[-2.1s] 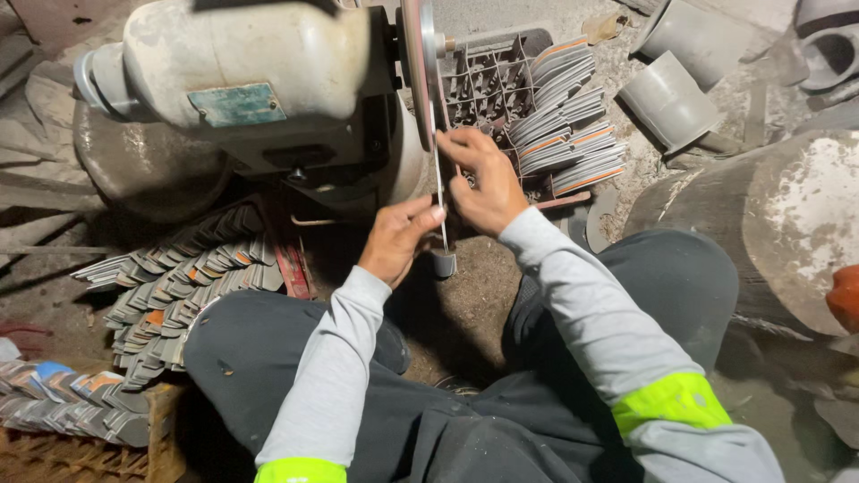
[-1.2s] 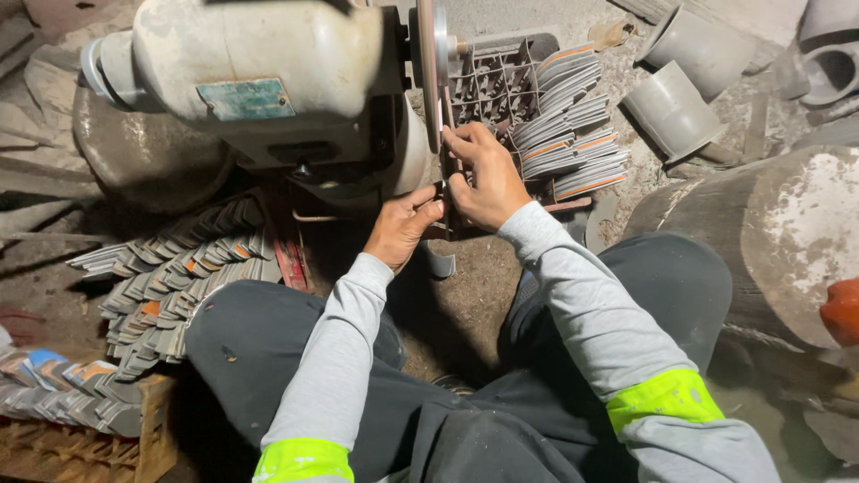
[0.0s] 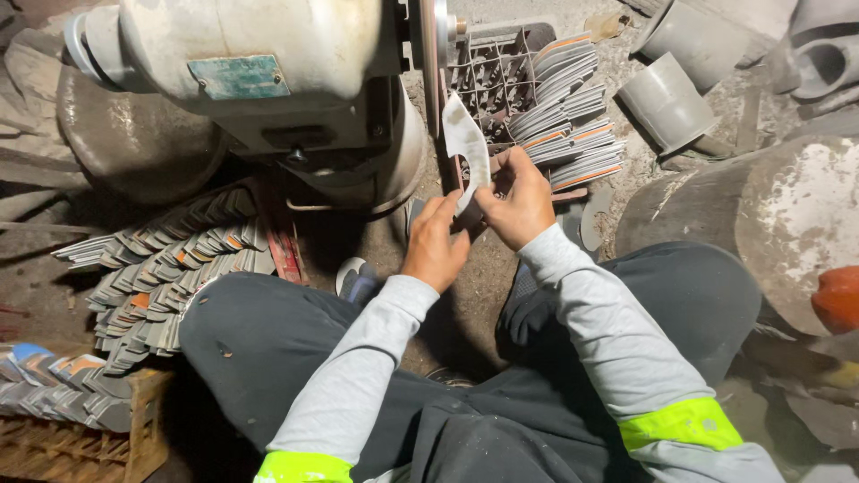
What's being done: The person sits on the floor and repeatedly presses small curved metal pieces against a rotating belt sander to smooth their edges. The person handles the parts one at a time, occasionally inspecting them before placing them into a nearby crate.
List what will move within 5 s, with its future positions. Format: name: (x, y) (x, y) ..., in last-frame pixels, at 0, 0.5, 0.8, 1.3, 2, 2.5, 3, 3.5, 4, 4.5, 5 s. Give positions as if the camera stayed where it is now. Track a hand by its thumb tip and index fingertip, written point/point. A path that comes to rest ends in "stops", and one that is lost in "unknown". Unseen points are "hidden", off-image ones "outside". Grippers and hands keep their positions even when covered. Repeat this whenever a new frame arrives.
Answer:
curved light gray metal piece: (471, 150) (439, 119) (442, 128) (469, 195) (472, 293) stops
curved mottled dark gray metal piece: hidden hidden hidden hidden (419, 226) (414, 219) (483, 194) (441, 132) (455, 178) (440, 138) (441, 128)
left hand: (467, 231)/(461, 187) (444, 157)/(447, 139) (444, 177)/(455, 154) (437, 262)/(433, 221) (401, 236)/(385, 199) (399, 228)/(391, 198) (472, 256)/(479, 246) (449, 167)/(447, 151) (445, 233)/(424, 192) (451, 180)/(456, 164) (448, 172)/(455, 169)
right hand: (483, 183)/(495, 171) (459, 132)/(442, 80) (460, 150)/(444, 96) (480, 204)/(473, 196) (439, 269)/(443, 246) (439, 221)/(435, 215) (504, 166)/(492, 133) (462, 124)/(445, 74) (491, 192)/(463, 148) (465, 145)/(446, 90) (463, 135)/(445, 86)

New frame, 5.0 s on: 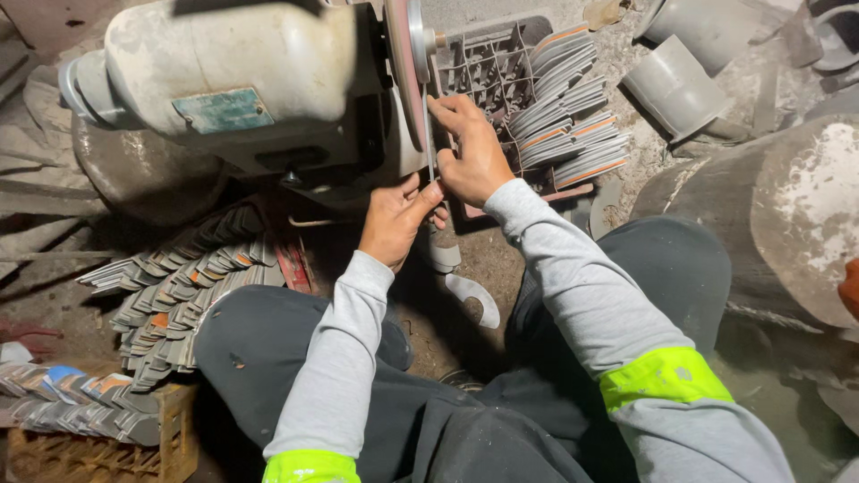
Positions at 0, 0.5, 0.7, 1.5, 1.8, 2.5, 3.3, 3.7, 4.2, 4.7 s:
curved mottled dark gray metal piece: (429, 145) (466, 192) (447, 170) (445, 189) (458, 215) (429, 143) (435, 207) (432, 160) (461, 218) (431, 151)
left hand: (438, 189)/(446, 185) (443, 253)/(424, 211) (457, 235)/(453, 202) (461, 251)/(456, 240) (494, 276)/(466, 249) (433, 178)/(436, 149) (453, 265)/(407, 201) (445, 199)/(450, 168) (454, 278)/(478, 245) (447, 209)/(434, 177)
right hand: (452, 149)/(431, 101) (488, 205)/(466, 174) (466, 190)/(450, 147) (469, 216)/(444, 166) (500, 230)/(489, 197) (453, 150)/(429, 98) (495, 228)/(463, 199) (454, 170)/(430, 128) (478, 207)/(468, 199) (446, 150)/(432, 122)

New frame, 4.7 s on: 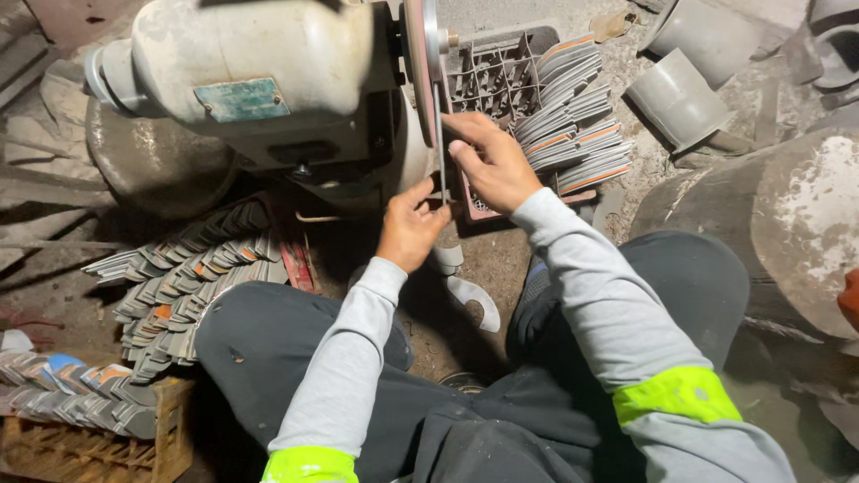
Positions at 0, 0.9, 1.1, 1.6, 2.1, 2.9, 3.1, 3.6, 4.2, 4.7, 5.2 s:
curved mottled dark gray metal piece: (440, 148) (466, 183) (444, 152) (439, 147) (472, 175) (441, 173) (461, 183) (436, 140) (462, 196) (458, 191) (441, 155)
left hand: (454, 206)/(442, 174) (451, 252)/(445, 212) (460, 216)/(458, 187) (448, 195)/(446, 167) (456, 248)/(441, 202) (455, 230)/(457, 205) (458, 257)/(445, 217) (447, 179)/(444, 155) (477, 274)/(467, 250) (476, 244)/(447, 182) (441, 177)/(439, 155)
right hand: (455, 146)/(442, 118) (491, 186)/(476, 165) (465, 164)/(445, 122) (461, 144)/(439, 98) (492, 176)/(473, 162) (468, 184)/(445, 138) (491, 218)/(461, 178) (459, 143)/(440, 97) (481, 248)/(463, 210) (484, 182)/(478, 160) (458, 138)/(439, 91)

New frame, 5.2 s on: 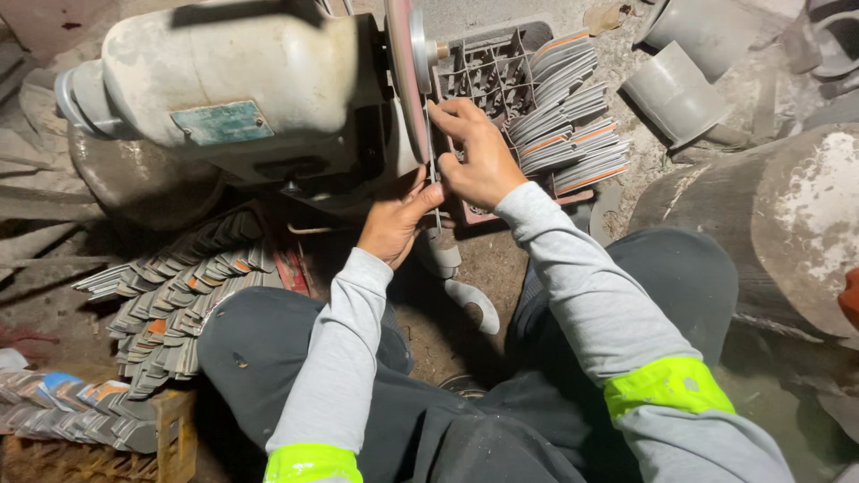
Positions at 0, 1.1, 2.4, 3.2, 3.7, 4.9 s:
curved mottled dark gray metal piece: (434, 164) (438, 181) (477, 301) stops
curved pale silver metal piece: hidden hidden (410, 267) (422, 253) (467, 248) (456, 217)
left hand: (434, 191)/(431, 166) (442, 219)/(446, 183) (416, 276)/(394, 228) (420, 271)/(400, 229) (459, 297)/(468, 259) (440, 267)/(427, 216)
right hand: (450, 151)/(429, 103) (451, 175)/(432, 134) (466, 279)/(473, 268) (475, 238)/(453, 205) (508, 214)/(485, 187) (482, 225)/(457, 189)

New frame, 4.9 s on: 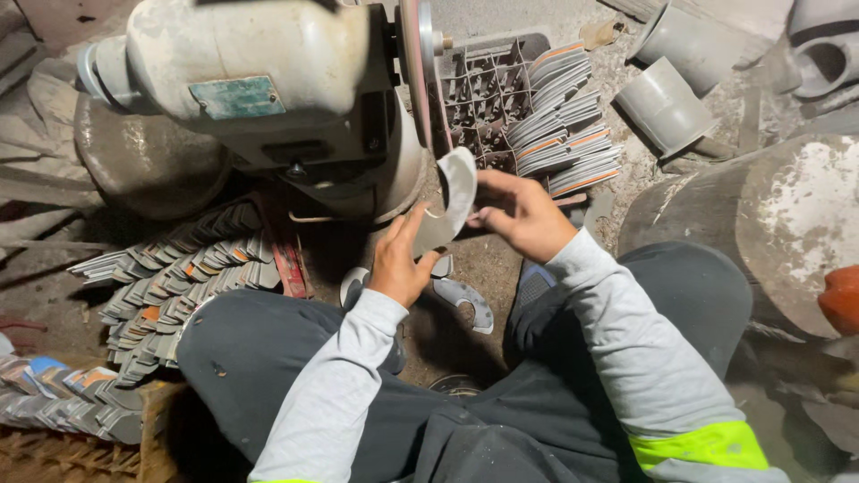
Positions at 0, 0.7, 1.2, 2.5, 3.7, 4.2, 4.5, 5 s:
curved pale silver metal piece: (456, 199) (432, 128) (451, 189) (463, 201) (437, 144) (435, 195) (435, 165) (436, 165)
left hand: (438, 255)/(427, 204) (442, 167)/(447, 161) (450, 248)/(428, 205) (483, 271)/(464, 251) (437, 175)/(446, 158) (447, 251)/(413, 191) (444, 206)/(453, 177) (440, 199)/(452, 176)
right hand: (481, 210)/(458, 174) (452, 124)/(437, 86) (473, 206)/(451, 171) (479, 250)/(461, 207) (460, 145)/(433, 100) (494, 207)/(468, 179) (462, 171)/(436, 128) (461, 161)/(435, 120)

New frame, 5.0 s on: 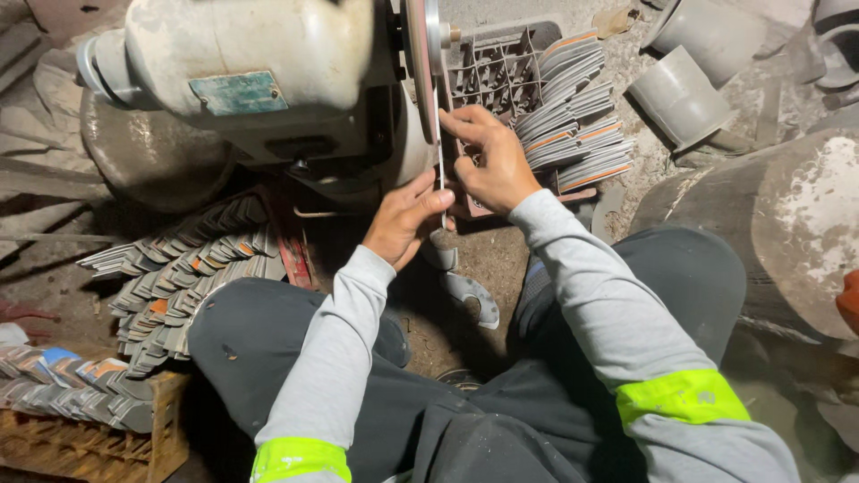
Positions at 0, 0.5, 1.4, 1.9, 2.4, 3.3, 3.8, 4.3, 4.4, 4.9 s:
curved pale silver metal piece: (440, 164) (435, 190) (439, 158) (467, 225) (478, 175) (458, 195) (465, 229) (464, 286) (463, 292) (456, 296)
left hand: (445, 198)/(457, 172) (421, 242)/(404, 181) (443, 205)/(455, 176) (419, 256)/(438, 205) (481, 244)/(457, 205) (441, 256)/(434, 217) (429, 260)/(422, 223) (409, 242)/(390, 205) (414, 246)/(395, 208) (413, 248)/(397, 212)
right hand: (466, 158)/(440, 115) (507, 210)/(482, 186) (467, 167)/(441, 120) (499, 218)/(477, 213) (480, 200)/(488, 184) (476, 211)/(453, 170) (502, 222)/(499, 166) (482, 284)/(479, 275) (479, 300)/(481, 284) (462, 312)/(468, 287)

